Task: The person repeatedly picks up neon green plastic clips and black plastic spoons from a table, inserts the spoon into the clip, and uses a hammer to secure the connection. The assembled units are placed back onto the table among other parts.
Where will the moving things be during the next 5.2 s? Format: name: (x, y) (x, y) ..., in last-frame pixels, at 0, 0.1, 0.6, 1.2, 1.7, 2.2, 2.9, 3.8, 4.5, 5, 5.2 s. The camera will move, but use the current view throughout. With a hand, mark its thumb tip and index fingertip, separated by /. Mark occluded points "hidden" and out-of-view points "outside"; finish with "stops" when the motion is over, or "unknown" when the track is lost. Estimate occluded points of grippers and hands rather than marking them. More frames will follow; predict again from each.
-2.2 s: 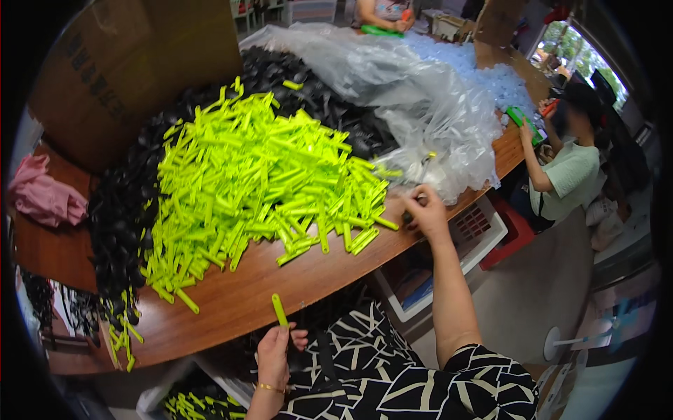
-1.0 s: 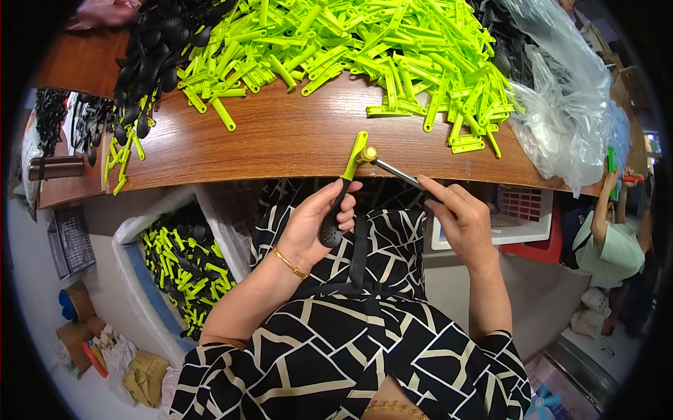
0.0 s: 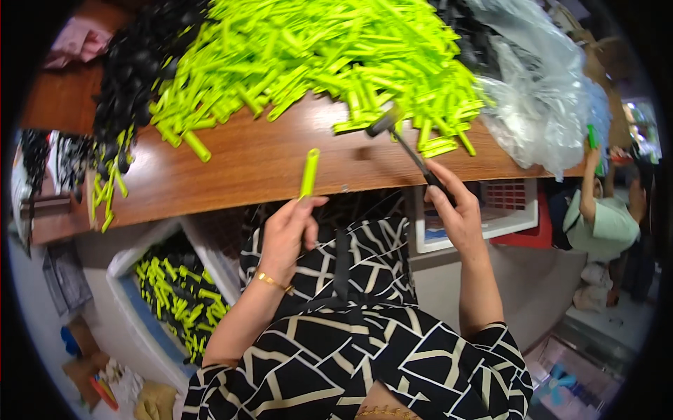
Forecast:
small hammer with black grip: (414, 155) (477, 129) (494, 114) stops
black slotted spoon with green handle: (305, 197) (262, 217) hidden hidden hidden hidden hidden hidden hidden hidden hidden
black plastic spoon: hidden hidden hidden hidden hidden hidden hidden (201, 22) (212, 17) outside (281, 72)
left hand: (306, 198)/(323, 204) (261, 221)/(274, 217) (138, 268)/(134, 268) (245, 163)/(228, 130) (250, 170)/(226, 125) (244, 169)/(221, 135) (161, 59)/(144, 47) (205, 17)/(204, 17) (212, 21)/(212, 14) outside (283, 71)/(288, 72)
right hand: (432, 189)/(431, 162) (475, 165)/(478, 141) (484, 126)/(508, 105) (414, 131)/(424, 113) (367, 71)/(364, 59) (406, 43)/(405, 35) (400, 102)/(399, 96) (409, 104)/(407, 101) (407, 106)/(407, 102) (407, 108)/(408, 95) (383, 110)/(381, 95)

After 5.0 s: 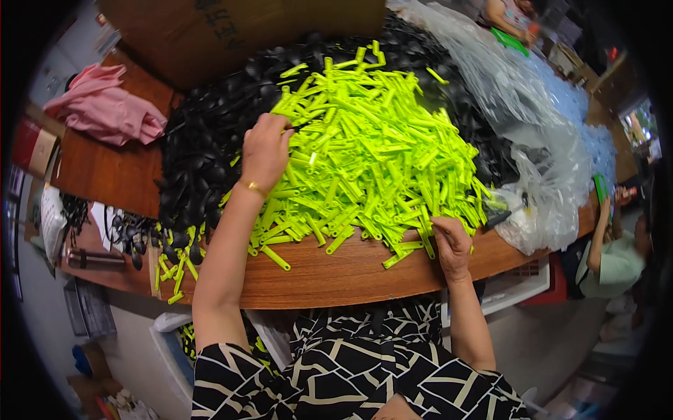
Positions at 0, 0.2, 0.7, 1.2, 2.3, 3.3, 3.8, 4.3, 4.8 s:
black plastic spoon: (282, 128) (346, 221) (375, 266) (376, 271) (362, 271) hidden hidden (346, 283) (349, 290)
neon green plastic clip: hidden (412, 236) (397, 263) (392, 267) (373, 244) (385, 267) (384, 279) (365, 277) (367, 280)
neon green plastic clip: hidden hidden hidden hidden (413, 212) (388, 264) (386, 279) (365, 277) (368, 279)
left hand: (291, 131)/(289, 126) (349, 221)/(351, 219) (374, 267)/(376, 260) (377, 275)/(380, 265) (367, 263)/(372, 252) (380, 281)/(380, 274) (369, 292)/(370, 283) (341, 291)/(346, 277) (349, 294)/(353, 280)
right hand: (434, 228)/(435, 220) (417, 243)/(416, 231) (403, 267)/(406, 260) (393, 272)/(392, 261) (413, 229)/(410, 212) (388, 272)/(382, 250) (380, 286)/(384, 274) (379, 282)/(369, 274) (378, 284)/(367, 277)

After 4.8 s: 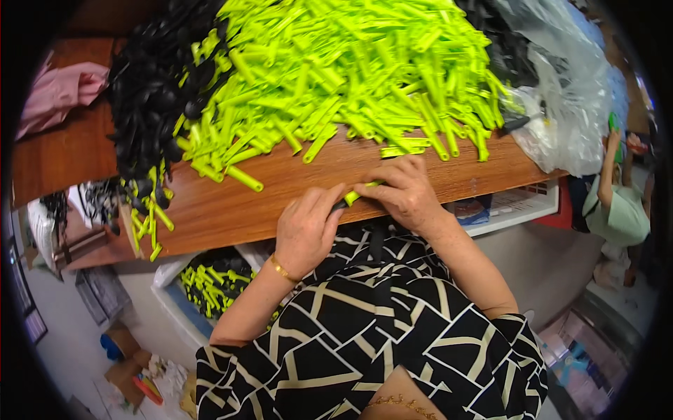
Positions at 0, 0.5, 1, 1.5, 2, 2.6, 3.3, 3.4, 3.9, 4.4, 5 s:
small hammer with black grip: (522, 121) (522, 121) (540, 127) (412, 219) (395, 225) (526, 150) (514, 130) stops
black plastic spoon: (339, 206) (328, 245) (334, 240) (348, 233) (348, 233) (294, 248) hidden hidden hidden hidden hidden
neon green plastic clip: (361, 192) (350, 223) (339, 205) (355, 202) (357, 202) (292, 218) hidden hidden hidden hidden hidden
neon green plastic clip: (362, 191) (350, 223) (339, 205) (355, 202) (357, 202) (292, 218) hidden hidden hidden hidden hidden
black slotted plastic spoon: hidden hidden hidden hidden hidden hidden hidden hidden hidden (210, 78) (337, 123)
left hand: (340, 212)/(342, 193) (333, 244)/(335, 234) (339, 230)/(343, 224) (353, 231)/(358, 223) (353, 231)/(359, 223) (294, 242)/(306, 233) (195, 283)/(186, 296) (180, 270)/(167, 278) (215, 184)/(200, 165) (219, 90)/(216, 79) (345, 131)/(352, 115)
right hand: (375, 197)/(360, 188) (387, 215)/(378, 206) (524, 134)/(528, 141) (434, 241)/(428, 223) (425, 237)/(415, 222) (521, 169)/(525, 151) (427, 137)/(431, 124) (429, 135)/(435, 120) (393, 159)/(393, 146) (406, 152)/(398, 139) (414, 145)/(415, 130)

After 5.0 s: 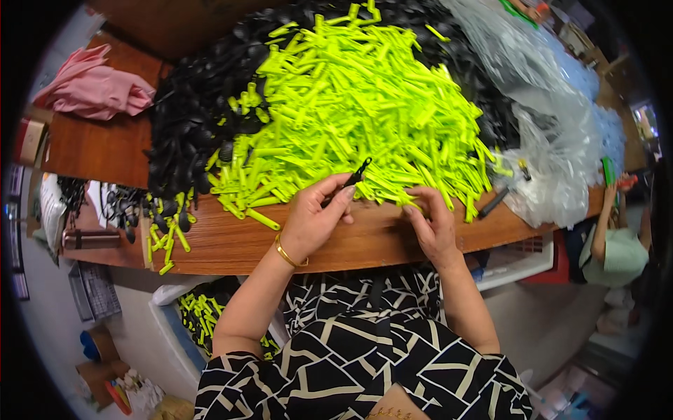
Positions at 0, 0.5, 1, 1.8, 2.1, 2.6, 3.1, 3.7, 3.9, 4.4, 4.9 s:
black slotted plastic spoon: (346, 184) (372, 229) (377, 238) (350, 245) (350, 242) (347, 254) (360, 264) (381, 259) (381, 259) (382, 259) (371, 250)
neon green plastic clip: (412, 203) (397, 226) (391, 237) (363, 212) (361, 208) (360, 217) (373, 223) (400, 220) (399, 221) (402, 222) (395, 227)
neon green plastic clip: hidden hidden hidden hidden hidden hidden (478, 177) (407, 217) (405, 220) (405, 222) (396, 228)
left hand: (351, 191)/(358, 178) (376, 232)/(386, 215) (374, 244)/(379, 230) (360, 238)/(365, 232) (357, 230)/(362, 223) (355, 243)/(362, 232) (368, 250)/(375, 240) (394, 246)/(398, 235) (394, 246)/(399, 234) (395, 246)/(399, 236) (383, 245)/(387, 244)
right hand: (408, 207)/(409, 194) (405, 229)/(403, 220) (396, 238)/(396, 226) (459, 184)/(453, 173) (479, 137)/(486, 122) (498, 194)/(501, 188) (479, 176)/(481, 170) (408, 222)/(416, 194) (407, 226)/(411, 198) (407, 228)/(414, 202) (396, 233)/(396, 222)

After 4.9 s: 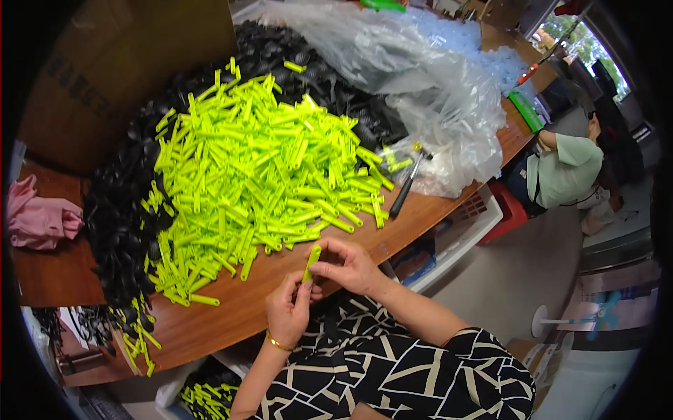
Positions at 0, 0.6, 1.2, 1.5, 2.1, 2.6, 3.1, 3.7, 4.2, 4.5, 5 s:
small hammer with black grip: (407, 184) (408, 184) (374, 235) (338, 294) (326, 302) (329, 300) (351, 253) (400, 167) stops
black slotted plastic spoon: (301, 292) (290, 322) (282, 334) (299, 324) (304, 329) (303, 318) (296, 323) hidden hidden hidden hidden
neon green plastic clip: (311, 264) (287, 288) (272, 310) (289, 299) (293, 293) (298, 292) (290, 299) hidden hidden hidden hidden
neon green plastic clip: (312, 264) (287, 288) (272, 310) (289, 299) (293, 293) (298, 292) (290, 299) hidden hidden hidden hidden
black plastic spoon: hidden hidden hidden hidden hidden hidden hidden hidden hidden (164, 210) (185, 242)
black slotted plastic spoon: hidden hidden hidden hidden hidden hidden hidden hidden hidden (165, 188) (166, 213)
left hand: (310, 283)/(313, 280) (287, 304)/(296, 306) (284, 327)/(287, 320) (297, 317)/(309, 318) (297, 316)/(309, 314) (305, 317)/(309, 315) (299, 317)/(308, 315) (222, 404)/(213, 415) (144, 278)/(133, 265) (168, 216)/(161, 205) (164, 243)/(165, 229)
right hand: (313, 268)/(309, 259) (394, 194)/(405, 187) (385, 261)/(378, 244) (362, 305)/(350, 291) (356, 305)/(339, 297) (364, 302)/(345, 293) (376, 270)/(366, 253) (342, 225)/(345, 216) (347, 215)/(347, 208) (353, 210)/(347, 197) (342, 213)/(340, 203)

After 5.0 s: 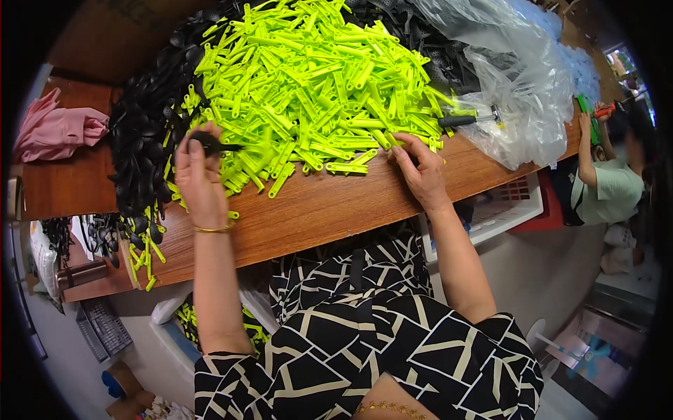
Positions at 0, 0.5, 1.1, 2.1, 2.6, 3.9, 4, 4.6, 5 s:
black plastic spoon: (216, 145) (258, 181) (273, 183) (322, 209) (323, 228) (341, 216) (340, 215) (343, 229) (341, 234)
neon green plastic clip: hidden (365, 170) (376, 176) (356, 182) (359, 204) (349, 193) (353, 190) (365, 205) (362, 210)
neon green plastic clip: hidden hidden hidden hidden (356, 161) (386, 166) (363, 202) (359, 221) (359, 225)
black slotted plastic spoon: (202, 116) (197, 149) stops
left hand: (191, 143)/(197, 129) (246, 186)/(234, 173) (278, 188)/(275, 172) (328, 213)/(331, 195) (326, 232)/(337, 215) (348, 222)/(345, 210) (349, 220)/(346, 208) (353, 231)/(351, 224) (350, 235)/(349, 226)
right hand: (396, 149)/(397, 138) (366, 175)/(361, 163) (367, 186)/(370, 170) (346, 193)/(351, 180) (348, 219)/(354, 207) (387, 176)/(383, 167) (375, 200)/(369, 190) (370, 221)/(366, 212) (372, 224)/(367, 216)

